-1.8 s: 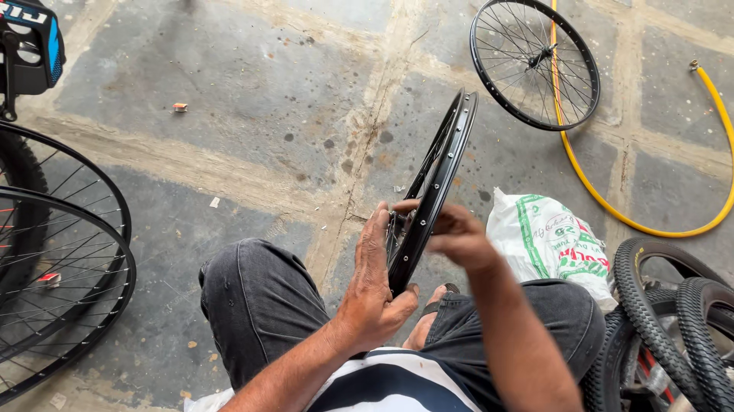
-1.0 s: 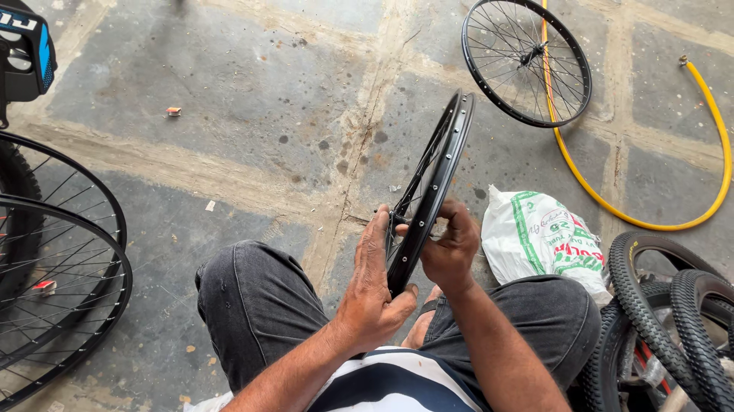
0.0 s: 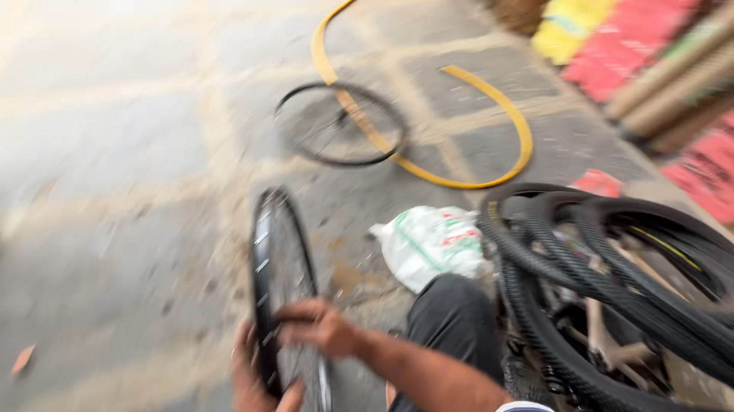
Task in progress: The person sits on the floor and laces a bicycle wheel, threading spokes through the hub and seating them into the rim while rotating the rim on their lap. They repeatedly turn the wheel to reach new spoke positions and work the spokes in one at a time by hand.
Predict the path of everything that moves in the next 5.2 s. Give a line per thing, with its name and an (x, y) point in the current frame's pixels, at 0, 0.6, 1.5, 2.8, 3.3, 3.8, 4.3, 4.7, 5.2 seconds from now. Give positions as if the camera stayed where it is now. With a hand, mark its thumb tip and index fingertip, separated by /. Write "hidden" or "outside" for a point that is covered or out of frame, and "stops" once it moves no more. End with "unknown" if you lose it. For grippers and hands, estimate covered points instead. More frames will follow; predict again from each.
black spoked bicycle wheel: (287, 315) (286, 291) (285, 288) (291, 319) (290, 321) (283, 323) (273, 322) (284, 316) (282, 323)
small metal spoke wrench: hidden hidden hidden (308, 324) (304, 318) (299, 313) (295, 307) hidden hidden
left hand: (293, 375)/(247, 319) (274, 318)/(253, 286) (282, 302)/(285, 283) (288, 335)/(300, 314) (286, 323)/(317, 313) (246, 346)/(289, 312) (301, 395)/(261, 335) (306, 387)/(253, 326) (276, 324)/(295, 303)
right hand: (283, 335)/(269, 320) (282, 348)/(275, 324) (286, 348)/(283, 326) (289, 340)/(299, 323) (302, 346)/(290, 321) (298, 348)/(274, 323) (305, 313)/(299, 295) (301, 318)/(284, 304) (289, 347)/(277, 309)

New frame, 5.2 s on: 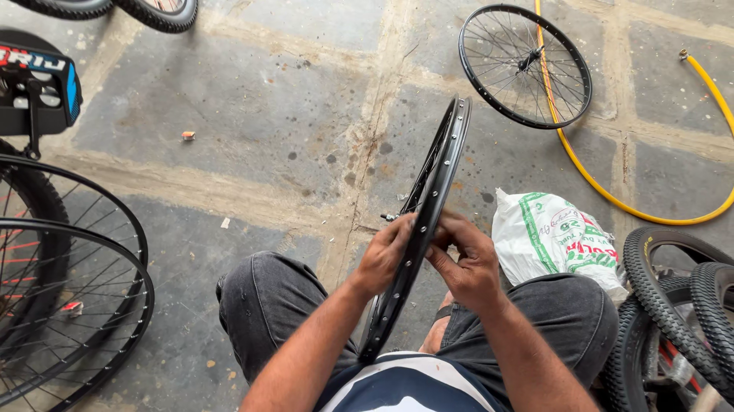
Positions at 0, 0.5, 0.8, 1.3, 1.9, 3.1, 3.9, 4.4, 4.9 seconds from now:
left hand: (411, 224)/(431, 216) (410, 227)/(434, 219) (414, 224)/(431, 214) (415, 228)/(435, 222) (414, 221)/(432, 215) (422, 225)/(432, 204) (415, 227)/(440, 221) (404, 271)/(412, 228) (413, 268)/(410, 199)
right hand: (420, 249)/(427, 212) (415, 238)/(421, 212) (416, 227)/(435, 216) (416, 236)/(425, 217) (417, 229)/(435, 221) (424, 229)/(429, 215) (425, 247)/(430, 220) (431, 236)/(436, 216) (426, 232)/(423, 211)

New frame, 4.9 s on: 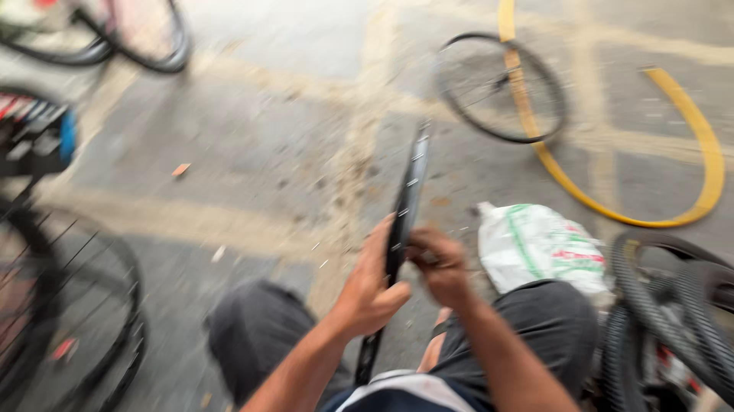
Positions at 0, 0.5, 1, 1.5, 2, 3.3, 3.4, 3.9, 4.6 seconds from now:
black spoked bicycle wheel: (397, 246) (408, 221) (402, 232) (400, 238) (405, 242) (403, 247) (403, 247) (402, 248) (406, 238)
left hand: (397, 286)/(390, 219) (398, 273)/(375, 206) (386, 238)/(402, 227) (386, 245)/(407, 235) (391, 245)/(408, 231) (401, 252)/(416, 241) (399, 256)/(414, 244) (393, 247)/(424, 249) (410, 333)/(394, 267)
right hand: (409, 250)/(404, 230) (401, 238)/(383, 227) (397, 260)/(400, 234) (383, 253)/(397, 237) (392, 246)/(405, 237) (396, 257)/(417, 252) (397, 259)/(416, 254) (409, 271)/(401, 238) (415, 248)/(417, 235)

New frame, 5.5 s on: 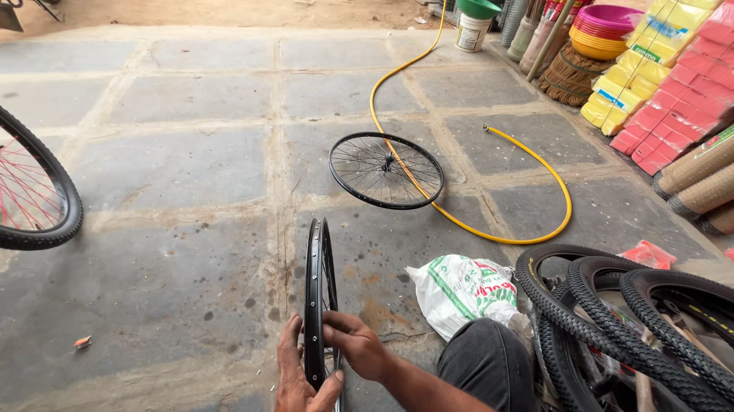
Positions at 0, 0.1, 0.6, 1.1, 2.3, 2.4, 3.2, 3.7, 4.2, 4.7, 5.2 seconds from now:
black spoked bicycle wheel: (321, 326) (321, 327) (321, 337) (322, 343) (330, 356) (328, 350) (324, 339) (327, 337) (322, 349) (321, 349) (317, 346)
small metal spoke wrench: hidden hidden hidden hidden hidden hidden hidden hidden (352, 340) (347, 342) (340, 331)
left hand: (335, 373)/(290, 318) (338, 372)/(291, 320) (348, 373)/(293, 324) (338, 370)/(299, 327) (324, 339)/(333, 319) (327, 347)/(336, 332) (318, 336)/(331, 317) (316, 337)/(332, 319) (316, 338)/(338, 321) (306, 342)/(331, 322) (336, 399)/(312, 336)
right hand: (322, 329)/(305, 321) (324, 342)/(310, 324) (321, 350)/(320, 329) (323, 345)/(313, 327) (321, 341)/(326, 325) (319, 341)/(331, 331) (324, 355)/(317, 324) (316, 345)/(328, 332) (327, 356)/(317, 328) (318, 359)/(322, 329) (340, 351)/(343, 319)

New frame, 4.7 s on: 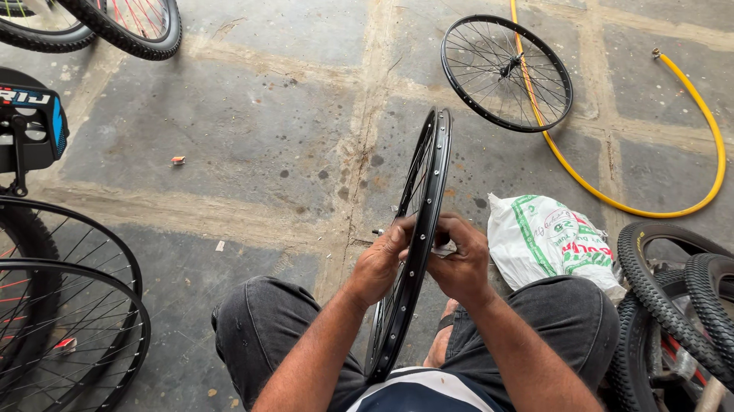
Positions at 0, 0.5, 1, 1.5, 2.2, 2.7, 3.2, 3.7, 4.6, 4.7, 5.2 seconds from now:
black spoked bicycle wheel: (411, 243) (411, 239) (415, 226) (412, 231) (410, 234) (412, 236) (414, 235) (411, 235) (412, 230) (410, 229) (401, 247)
small metal spoke wrench: (445, 247) (434, 232) (435, 238) (435, 243) hidden hidden (445, 243) (445, 244) (441, 250) stops
left hand: (396, 230)/(422, 220) (417, 294)/(407, 227) (419, 276)/(399, 205) (399, 237)/(406, 210) (405, 224)/(428, 220) (409, 221)/(431, 222) (407, 217)/(428, 220) (410, 221)/(432, 227) (403, 228)/(426, 223) (405, 222)/(429, 225) (385, 229)/(419, 231)
right hand: (408, 251)/(422, 225) (428, 251)/(441, 222) (416, 244)/(408, 210) (413, 241)/(418, 219) (410, 251)/(409, 221) (415, 254)/(415, 224) (415, 248)/(411, 218) (416, 254)/(409, 218) (407, 241)/(414, 220) (417, 253)/(407, 215) (403, 254)/(410, 227)

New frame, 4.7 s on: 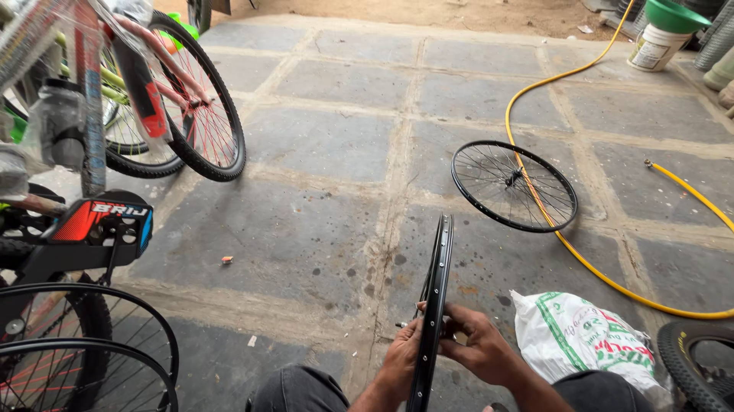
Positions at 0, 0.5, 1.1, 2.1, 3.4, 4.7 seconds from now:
black spoked bicycle wheel: (430, 323) (423, 340) (428, 323) (431, 317) (420, 319) (429, 318)
left hand: (425, 316)/(447, 319) (407, 323)/(440, 327) (399, 314)/(432, 328) (434, 367)/(417, 297) (424, 370)/(393, 298) (427, 310)/(446, 307)
right hand: (437, 346)/(426, 309) (424, 346)/(429, 320) (410, 332)/(433, 329) (434, 320)/(433, 302) (427, 318)/(409, 308) (434, 336)/(428, 303)

